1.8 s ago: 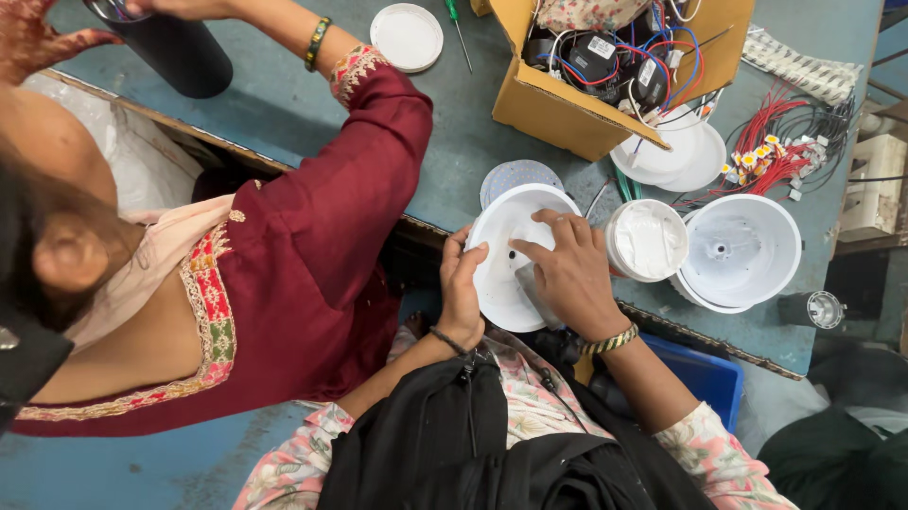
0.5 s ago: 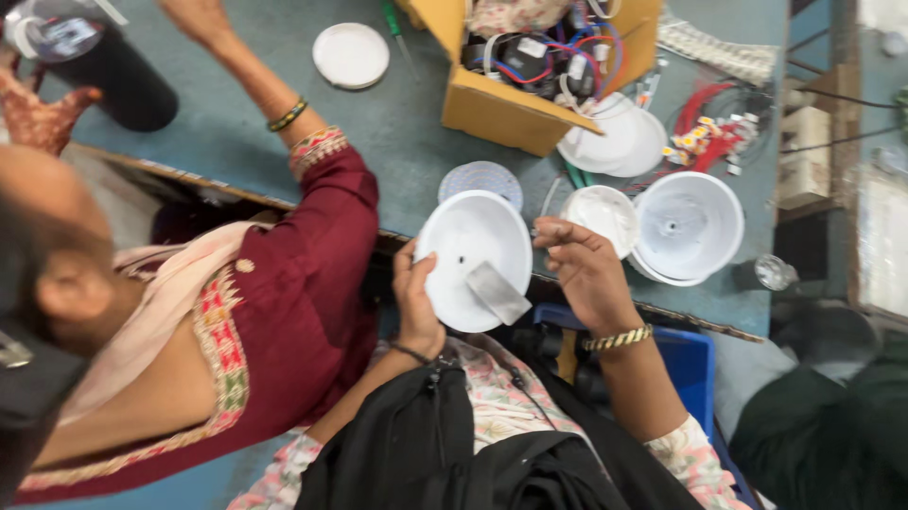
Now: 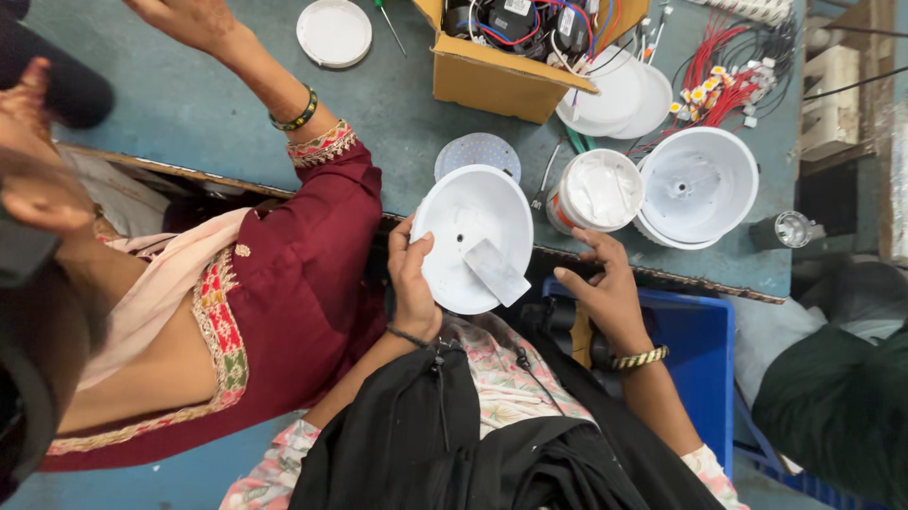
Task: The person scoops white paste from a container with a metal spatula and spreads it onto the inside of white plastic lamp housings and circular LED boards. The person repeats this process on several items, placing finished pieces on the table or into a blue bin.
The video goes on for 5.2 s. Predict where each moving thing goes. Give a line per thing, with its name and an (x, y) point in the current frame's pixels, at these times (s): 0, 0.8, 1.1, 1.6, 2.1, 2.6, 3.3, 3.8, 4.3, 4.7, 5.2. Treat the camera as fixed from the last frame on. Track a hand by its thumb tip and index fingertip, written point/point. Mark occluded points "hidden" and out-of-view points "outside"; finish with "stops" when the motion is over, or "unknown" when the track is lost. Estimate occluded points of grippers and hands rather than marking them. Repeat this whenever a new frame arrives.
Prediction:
white plastic lamp housing: (471, 238) (489, 244) (491, 246) (494, 244) (453, 233) (428, 238) (424, 248) (422, 253) (418, 259) (424, 250) (464, 215)
flat metal spatula: (497, 272) (513, 278) (514, 281) (517, 279) (480, 265) (456, 268) (453, 277) (448, 282) (445, 288) (454, 280) (489, 251)
left hand: (424, 238)/(423, 214) (459, 245)/(449, 220) (464, 246)/(453, 220) (470, 243)/(457, 218) (419, 240)/(406, 215) (386, 244)/(380, 223) (383, 252)/(379, 231) (381, 256)/(376, 236) (375, 261)/(372, 242) (375, 251)/(376, 231) (414, 210)/(413, 190)
right hand: (563, 274)/(575, 239) (504, 231)/(502, 224) (506, 231)/(502, 222) (504, 229)/(507, 222) (557, 284)/(548, 275) (542, 300)/(531, 289) (545, 281)/(537, 275) (544, 296)/(533, 278) (539, 272)/(537, 259) (531, 282)/(532, 282) (563, 240)/(545, 245)

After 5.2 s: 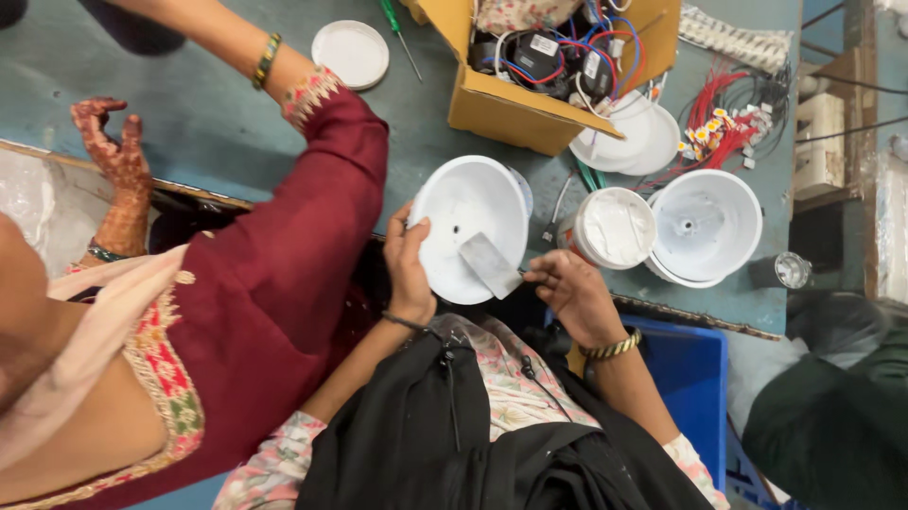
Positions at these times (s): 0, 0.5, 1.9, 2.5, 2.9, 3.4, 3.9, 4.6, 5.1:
white plastic lamp housing: (468, 229) (478, 240) (519, 210) (514, 201) (502, 157) (485, 166) (488, 150) (512, 171) (507, 181)
flat metal spatula: (491, 266) (499, 273) (554, 229) (540, 174) (533, 189) (530, 138) (464, 179) (481, 202) (502, 168)
left hand: (421, 222)/(421, 202) (433, 231)/(433, 214) (480, 198)/(476, 178) (478, 178)/(477, 161) (470, 167)/(452, 136) (463, 196)/(436, 156) (433, 181)/(427, 145) (437, 175)/(450, 151) (442, 167)/(458, 150)
right hand: (563, 260)/(545, 263) (541, 282)/(541, 273) (578, 250)/(539, 213) (544, 180)/(516, 170) (534, 202)/(517, 174) (517, 145)/(528, 138) (461, 205)/(445, 168) (495, 221)/(472, 186) (542, 179)/(496, 165)

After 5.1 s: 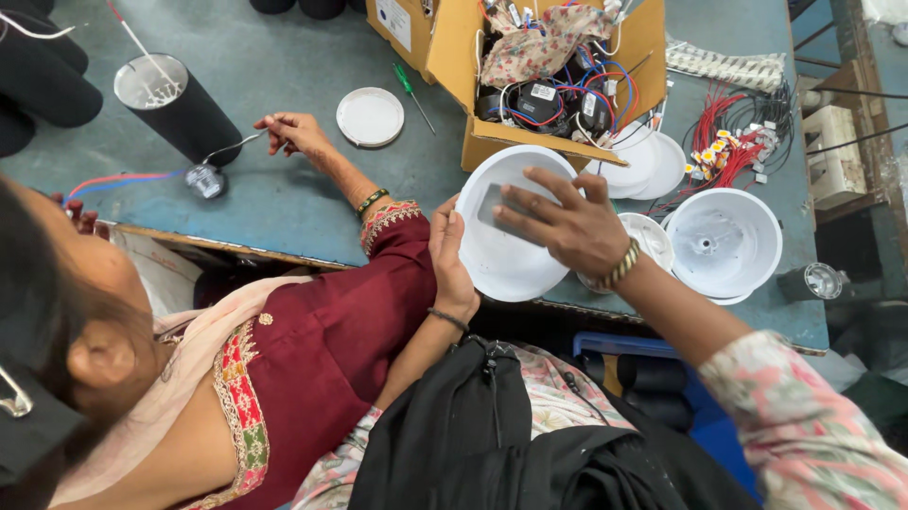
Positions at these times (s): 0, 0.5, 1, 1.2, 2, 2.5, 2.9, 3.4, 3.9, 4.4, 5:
white plastic lamp housing: (514, 224) (514, 223) (501, 221) (493, 225) (528, 270) (502, 260) (426, 208) (400, 199) (399, 198) (412, 195) (412, 195)
flat metal spatula: (508, 213) (535, 246) (513, 251) (534, 256) (619, 275) (614, 286) (586, 281) (574, 265) (562, 259) (602, 280) (733, 321)
round aluminium-backed LED board: hidden hidden hidden hidden (488, 238) (488, 238) (488, 238) (488, 238) (488, 238) (488, 238) (513, 245)
left hand: (452, 215)/(465, 198) (455, 221)/(464, 201) (457, 231)/(458, 205) (460, 233)/(457, 207) (477, 251)/(495, 247) (445, 262)/(459, 253) (404, 232)/(382, 223) (344, 225)/(349, 214) (357, 209)/(340, 219) (509, 296)/(493, 270) (508, 306)/(510, 231)
right hand: (547, 220)/(502, 210) (553, 272)/(534, 235) (527, 276)/(511, 237) (532, 274)/(513, 257) (617, 285)/(612, 263) (618, 298)/(608, 281) (589, 290)/(575, 280) (576, 272)/(563, 263) (563, 266)/(547, 261) (602, 287)/(589, 274) (732, 324)/(725, 309)

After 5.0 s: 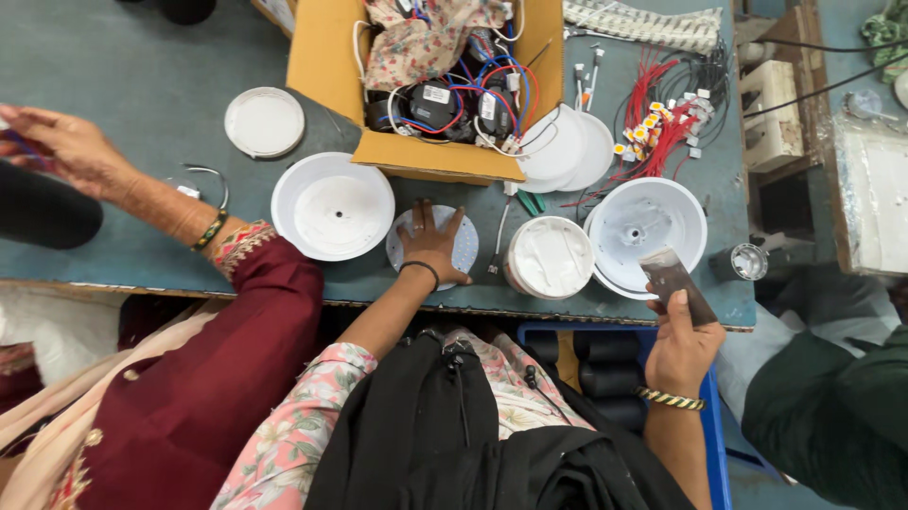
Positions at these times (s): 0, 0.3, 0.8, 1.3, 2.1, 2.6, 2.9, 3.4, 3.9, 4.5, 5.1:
flat metal spatula: (678, 288) (640, 261) (498, 250) (482, 220) (506, 141) (471, 167) (469, 172) (509, 173) (506, 184) (552, 172) (517, 177)
round aluminium-backed LED board: (436, 245) (441, 244) (287, 329) (147, 378) (76, 441) hidden hidden hidden hidden (316, 341) (227, 436)
left hand: (465, 284)/(460, 207) (477, 281)/(459, 211) (264, 266)/(392, 200) (197, 319)/(327, 192) (264, 302)/(382, 215) (368, 308)/(414, 229) (387, 314)/(432, 236) (372, 299)/(435, 241) (402, 301)/(449, 235) (284, 245)/(398, 188) (330, 333)/(397, 210)
right hand: (677, 291)/(671, 276) (647, 271)/(632, 256) (523, 257)/(514, 261) (503, 223)/(495, 228) (547, 167)/(500, 165) (502, 227)/(506, 146) (494, 224)/(504, 150) (539, 230)/(532, 154) (532, 237)/(537, 160) (598, 215)/(556, 177) (557, 196)/(506, 172)

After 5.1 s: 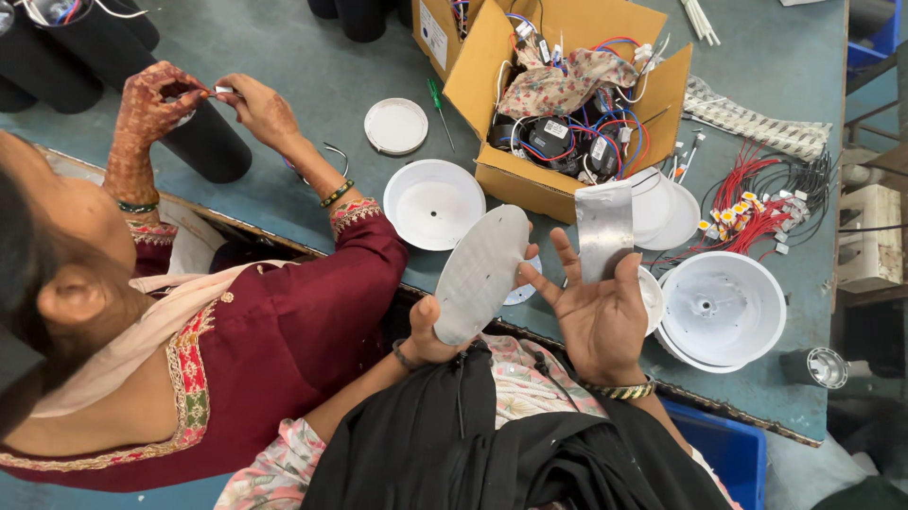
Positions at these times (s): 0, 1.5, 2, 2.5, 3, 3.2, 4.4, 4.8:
flat metal spatula: (606, 231) (546, 282) (526, 271) (511, 206) (471, 207) (470, 209) (611, 171) (673, 67)
round aluminium-backed LED board: (481, 275) (451, 280) (437, 285) (464, 307) (433, 325) (431, 324) (542, 280) (584, 200)
left hand: (422, 308)/(496, 229) (379, 273)/(466, 243) (362, 291)/(445, 253) (406, 284)/(449, 271) (357, 311)/(423, 295) (354, 307)/(422, 290) (500, 269)/(547, 266) (548, 297)/(552, 271)
right hand: (640, 257)/(597, 225) (577, 313)/(562, 261) (559, 309)/(548, 253) (549, 223)/(474, 232) (522, 230)/(448, 228) (514, 226)/(456, 224) (627, 205)/(616, 167) (677, 109)/(703, 57)

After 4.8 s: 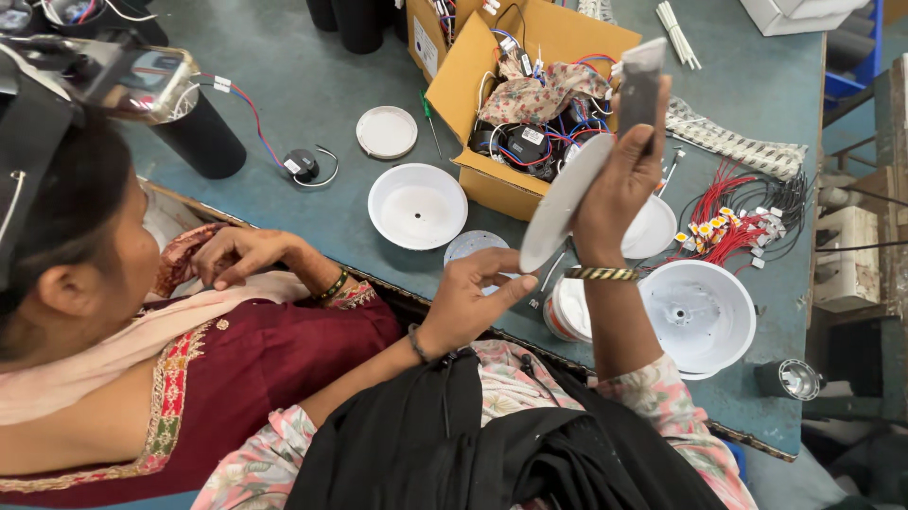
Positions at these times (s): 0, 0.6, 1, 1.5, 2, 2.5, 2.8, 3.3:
flat metal spatula: (640, 92) (603, 112) (618, 132) (609, 136) (605, 144) (584, 153) (527, 207) (486, 256)
round aluminium-backed LED board: (566, 203) (542, 207) (535, 201) (529, 202) (517, 199) (508, 224) (476, 275) (466, 375)
left hand: (531, 284)/(535, 263) (503, 271)/(498, 265) (488, 257)/(483, 253) (478, 254)/(478, 247) (469, 241)/(460, 211) (449, 246)/(467, 226) (395, 265)/(480, 261) (378, 368)/(453, 371)
right hand: (642, 126)/(665, 85) (616, 146)/(591, 131) (628, 166)/(625, 135) (624, 173)/(597, 165) (616, 172)/(626, 133) (599, 183)/(596, 153) (543, 226)/(539, 198) (519, 266)/(510, 267)

